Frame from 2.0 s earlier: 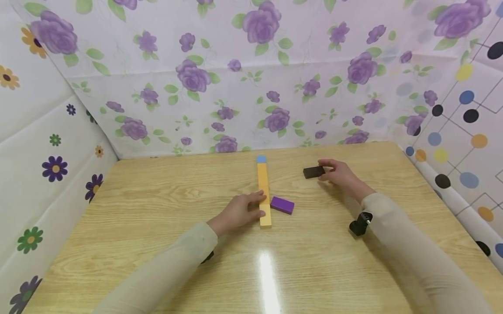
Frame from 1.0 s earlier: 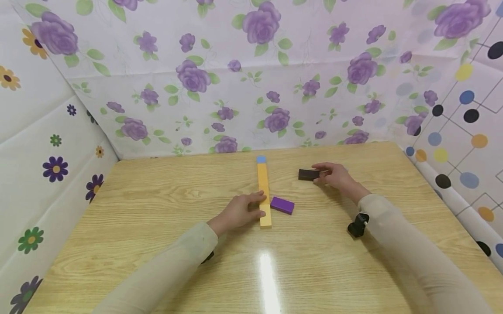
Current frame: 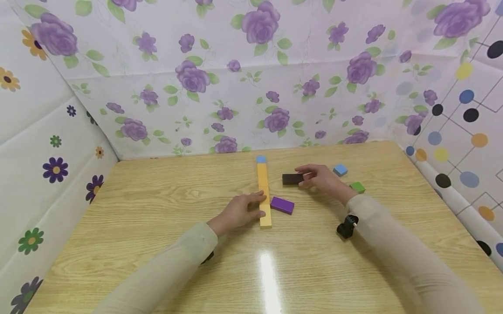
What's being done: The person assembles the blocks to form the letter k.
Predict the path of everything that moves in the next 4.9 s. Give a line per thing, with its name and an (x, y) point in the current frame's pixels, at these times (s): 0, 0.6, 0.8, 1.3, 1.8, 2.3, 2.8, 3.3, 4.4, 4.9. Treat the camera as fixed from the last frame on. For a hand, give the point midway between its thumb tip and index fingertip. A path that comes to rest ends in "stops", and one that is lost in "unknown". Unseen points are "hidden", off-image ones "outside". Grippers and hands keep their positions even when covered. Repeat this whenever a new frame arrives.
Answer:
dark brown rectangular block: (292, 179) (282, 184) (281, 186) stops
right hand: (293, 176) (284, 181) (282, 183) (281, 185) (280, 185) (280, 184) (281, 184) (284, 181) (325, 161) (336, 161)

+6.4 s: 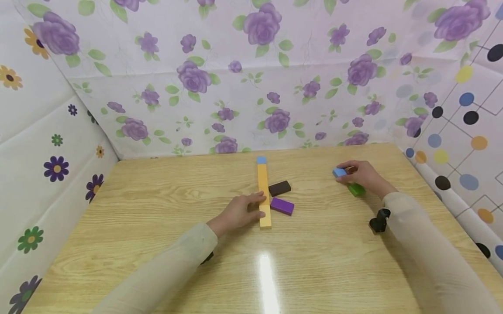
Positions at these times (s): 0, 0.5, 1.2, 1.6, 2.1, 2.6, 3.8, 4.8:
small blue square block: (340, 173) (337, 174) (328, 173) (318, 173) (306, 176) (296, 179) (293, 183) (293, 183)
right hand: (332, 173) (331, 173) (323, 171) (314, 172) (302, 175) (292, 179) (289, 182) (295, 175)

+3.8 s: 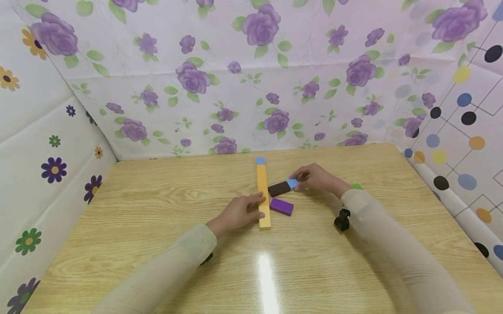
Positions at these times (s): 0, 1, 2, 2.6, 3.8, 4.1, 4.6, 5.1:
small green square block: (357, 187) (357, 187) (357, 187) (357, 187) (350, 188) (345, 188) (334, 189) (324, 193)
right hand: (289, 183) (294, 175) (338, 170) (350, 184) (345, 187) (340, 186) (329, 187) (319, 190)

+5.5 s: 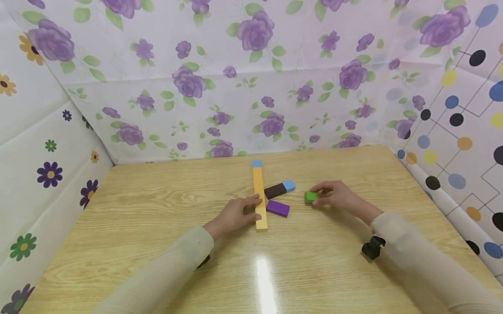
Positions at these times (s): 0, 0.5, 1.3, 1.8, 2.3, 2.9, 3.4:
small green square block: (311, 198) (302, 204) (297, 211) (295, 213) (294, 213) (294, 212) hidden
right hand: (307, 196) (298, 202) (293, 210) stops

